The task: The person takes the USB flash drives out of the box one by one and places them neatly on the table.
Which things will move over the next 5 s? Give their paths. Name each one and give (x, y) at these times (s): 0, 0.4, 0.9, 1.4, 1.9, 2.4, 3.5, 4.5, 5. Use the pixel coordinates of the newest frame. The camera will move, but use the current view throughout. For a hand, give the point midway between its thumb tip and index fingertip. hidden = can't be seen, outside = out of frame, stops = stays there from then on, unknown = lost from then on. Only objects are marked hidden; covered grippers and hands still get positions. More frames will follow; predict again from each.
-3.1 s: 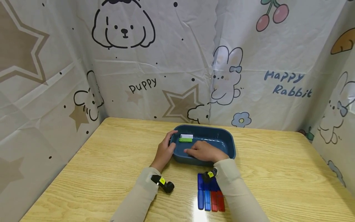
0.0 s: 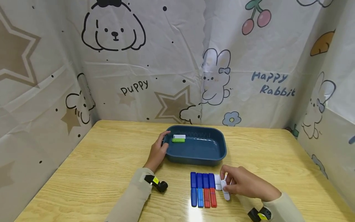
white rounded USB flash drive: (225, 190) (222, 196) (224, 205) (221, 203) (220, 202) stops
right hand: (215, 181) (214, 189) (215, 194) (213, 193) (212, 191) (212, 190) (198, 148) (173, 138) (173, 143)

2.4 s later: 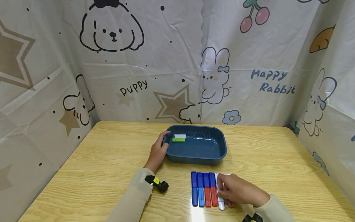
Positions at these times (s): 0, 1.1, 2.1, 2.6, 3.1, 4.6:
green USB flash drive: (179, 140) (179, 140) (178, 140) (178, 140) (178, 142) (181, 150)
right hand: (213, 190) (198, 147) (173, 138) (174, 143) (175, 144) (178, 148)

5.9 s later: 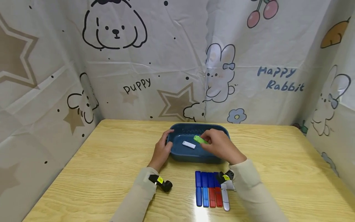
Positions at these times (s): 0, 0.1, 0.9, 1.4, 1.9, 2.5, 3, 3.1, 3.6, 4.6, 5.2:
green USB flash drive: (200, 140) (204, 143) (232, 180) (235, 195) (235, 202) (234, 204) (232, 201) stops
right hand: (196, 141) (199, 145) (221, 176) (224, 193) (223, 195) (224, 193) (225, 199) (225, 198) (223, 197) (219, 166) (196, 141)

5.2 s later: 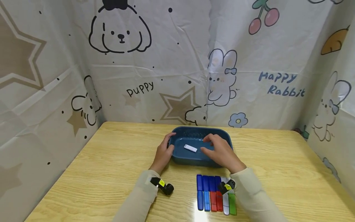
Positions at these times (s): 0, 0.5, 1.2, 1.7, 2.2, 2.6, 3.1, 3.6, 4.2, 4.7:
white rectangular USB flash drive: (190, 148) (189, 148) (188, 147) hidden hidden hidden (193, 147) (203, 141) (232, 174) (242, 201)
right hand: (198, 144) (184, 146) (182, 144) (181, 149) (187, 153) (187, 153) (188, 146) (198, 137) (224, 167) (234, 189)

